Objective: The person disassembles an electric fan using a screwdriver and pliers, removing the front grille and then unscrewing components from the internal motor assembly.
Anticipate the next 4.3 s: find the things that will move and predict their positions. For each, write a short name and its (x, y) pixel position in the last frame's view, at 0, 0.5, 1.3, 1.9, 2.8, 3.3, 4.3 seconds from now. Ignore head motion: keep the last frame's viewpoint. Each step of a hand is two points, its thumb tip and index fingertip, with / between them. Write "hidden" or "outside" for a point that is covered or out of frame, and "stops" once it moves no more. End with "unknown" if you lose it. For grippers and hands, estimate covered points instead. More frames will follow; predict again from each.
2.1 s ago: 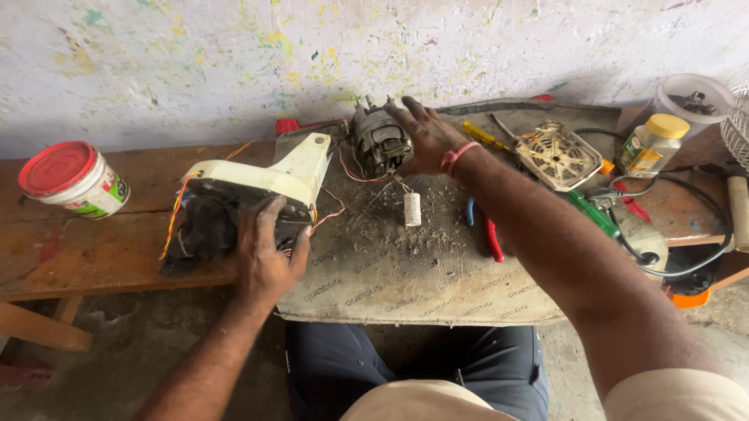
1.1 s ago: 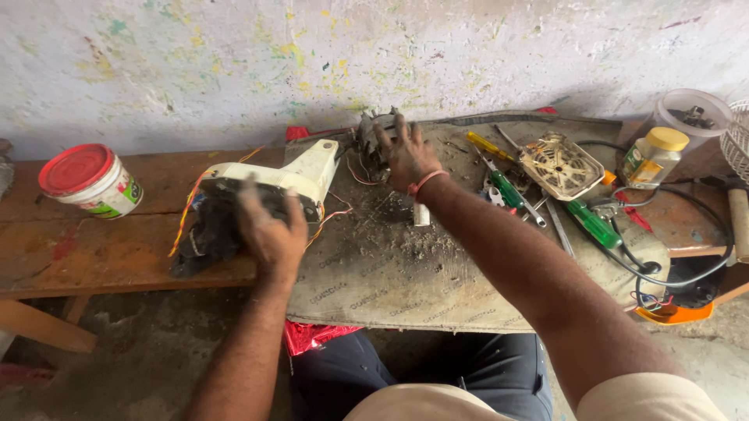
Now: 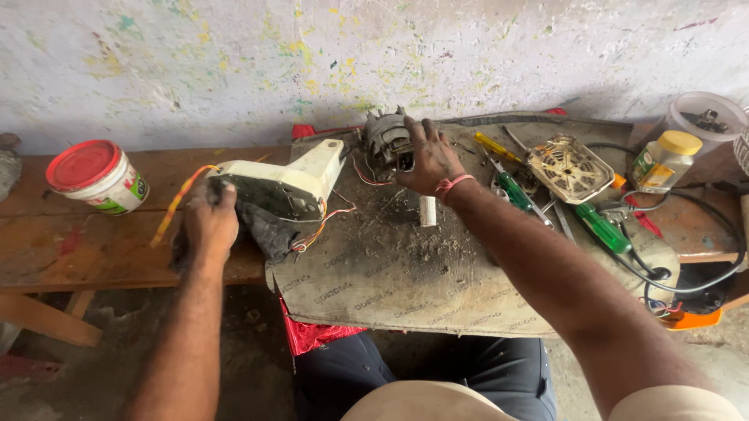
cream plastic fan base: (279, 187) (278, 182) (277, 176) (321, 71) (546, 49) (561, 56) (485, 109)
grey metal fan motor: (387, 140) (415, 140) (415, 140) (415, 140) (455, 130) (457, 133) (373, 162)
dark grey rag: (252, 229) (253, 226) (261, 227) (250, 203) (223, 215) stops
left hand: (229, 188)/(216, 180) (232, 195)/(213, 170) (234, 210)/(209, 176) (232, 177)/(203, 140) (435, 117)/(436, 123) (454, 113)/(427, 122) (384, 135)/(336, 134)
right hand: (399, 181)/(409, 115) (337, 204)/(336, 150) (282, 181)/(304, 161) (371, 62)/(375, 78) (581, 66)/(556, 57) (586, 89)/(568, 89) (494, 139)/(481, 140)

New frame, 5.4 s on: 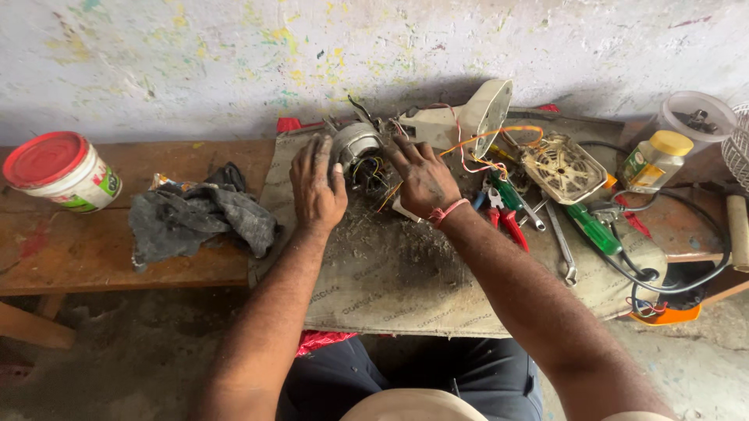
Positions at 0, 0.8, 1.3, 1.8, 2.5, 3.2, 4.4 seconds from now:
left hand: (336, 166)/(327, 137) (338, 174)/(337, 141) (340, 176)/(338, 143) (374, 190)/(371, 161) (369, 183)/(370, 163) (349, 180)/(349, 163) (352, 184)/(357, 145)
right hand: (410, 181)/(390, 147) (390, 181)/(405, 143) (385, 194)/(390, 163) (408, 173)/(411, 157) (447, 162)/(461, 140) (526, 134)/(523, 132) (518, 152)/(521, 151)

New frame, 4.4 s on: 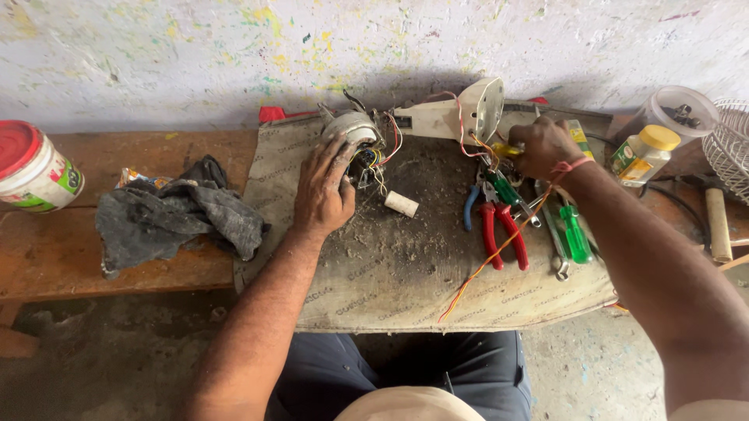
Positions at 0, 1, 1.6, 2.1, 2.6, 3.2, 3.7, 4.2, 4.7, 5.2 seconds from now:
yellow-handled screwdriver: (508, 150) (426, 80) (417, 81) (411, 109) (407, 134) (411, 124) (416, 124) (420, 116) (424, 118) (461, 103)
left hand: (344, 182)/(351, 142) (358, 173)/(374, 152) (358, 172)/(374, 155) (359, 171)/(369, 144) (359, 171)/(371, 148) (358, 171)/(371, 149) (359, 171)/(372, 148) (358, 171)/(370, 147) (360, 179)/(371, 147) (367, 185)/(369, 147)
right hand: (510, 151)/(514, 151) (413, 92)/(447, 20) (406, 94)/(437, 33) (415, 108)/(421, 91) (409, 127)/(419, 117) (407, 102)/(423, 102) (407, 104)/(400, 91) (416, 109)/(406, 96) (420, 113)/(412, 95) (465, 87)/(473, 81)

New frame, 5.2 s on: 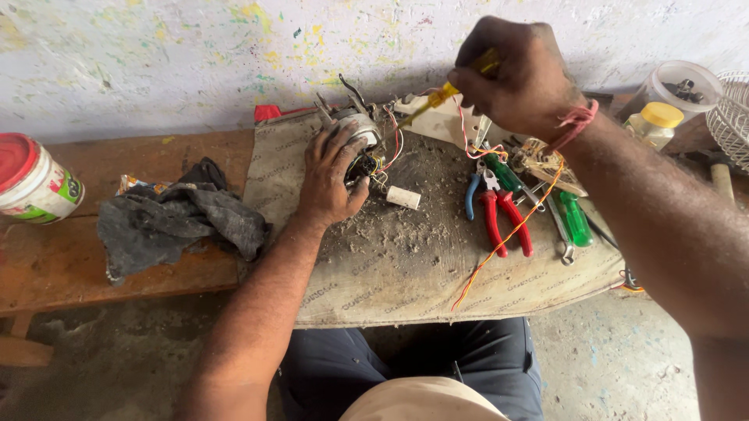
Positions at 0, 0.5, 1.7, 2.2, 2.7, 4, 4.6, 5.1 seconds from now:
yellow-handled screwdriver: (445, 92) (426, 128) (398, 126) (404, 127) (404, 117) (402, 110) (399, 119) (402, 118)
right hand: (454, 76)/(462, 68) (435, 115)/(443, 105) (404, 123)/(402, 116) (411, 116)/(408, 109) (405, 110)/(400, 111) (409, 109)/(398, 100) (395, 91)/(417, 83) (399, 92)/(415, 88)

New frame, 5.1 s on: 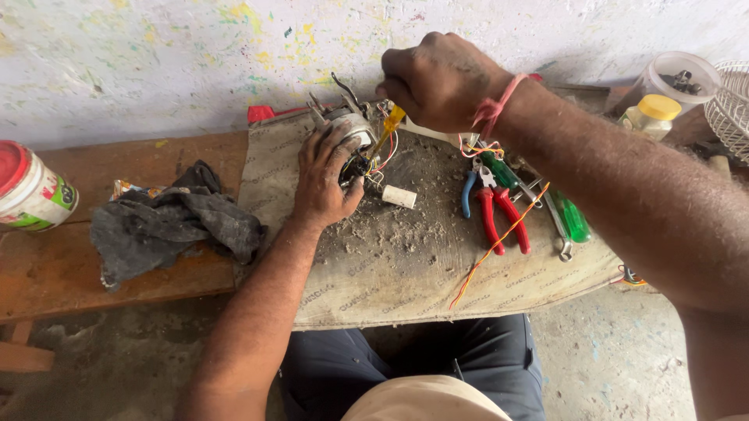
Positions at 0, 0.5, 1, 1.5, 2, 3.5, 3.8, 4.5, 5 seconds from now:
yellow-handled screwdriver: (396, 117) (392, 119) (395, 117) (429, 148) (452, 170) (465, 182) (452, 170) (466, 166) (435, 92)
left hand: (357, 181)/(357, 141) (359, 180)/(357, 141) (368, 182)/(357, 141) (348, 172)/(350, 134) (343, 170)/(350, 133) (344, 172)/(348, 133) (344, 173)/(348, 133) (345, 173)/(350, 133) (365, 177)/(350, 133)
right hand: (391, 90)/(408, 87) (389, 101)/(385, 85) (397, 103)/(388, 89) (511, 71)/(495, 63) (380, 179)/(372, 166) (379, 177)/(388, 158) (377, 182)/(370, 165) (391, 142)/(392, 137) (439, 106)/(421, 94)

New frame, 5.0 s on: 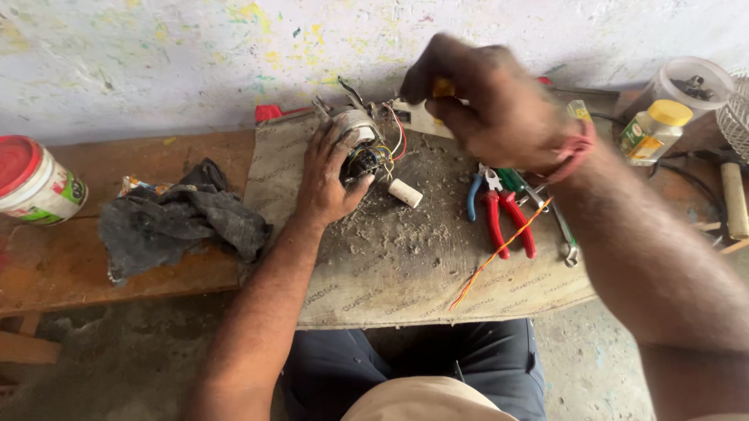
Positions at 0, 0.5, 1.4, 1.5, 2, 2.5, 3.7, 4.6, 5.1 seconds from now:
yellow-handled screwdriver: (442, 91) (427, 106) (420, 99) (419, 100) (407, 100) (414, 130) (426, 114) (404, 101) (414, 106)
left hand: (370, 175)/(356, 131) (375, 180)/(371, 144) (372, 176)/(374, 148) (372, 176)/(374, 148) (373, 175)/(373, 151) (370, 177)/(375, 149) (370, 178)/(370, 156) stops
right hand: (445, 106)/(428, 93) (438, 89)/(443, 74) (429, 76)/(436, 60) (428, 77)/(436, 59) (405, 84)/(418, 68) (422, 124)/(430, 112) (435, 100)/(445, 87) (397, 87)/(407, 76) (408, 77)/(434, 76)

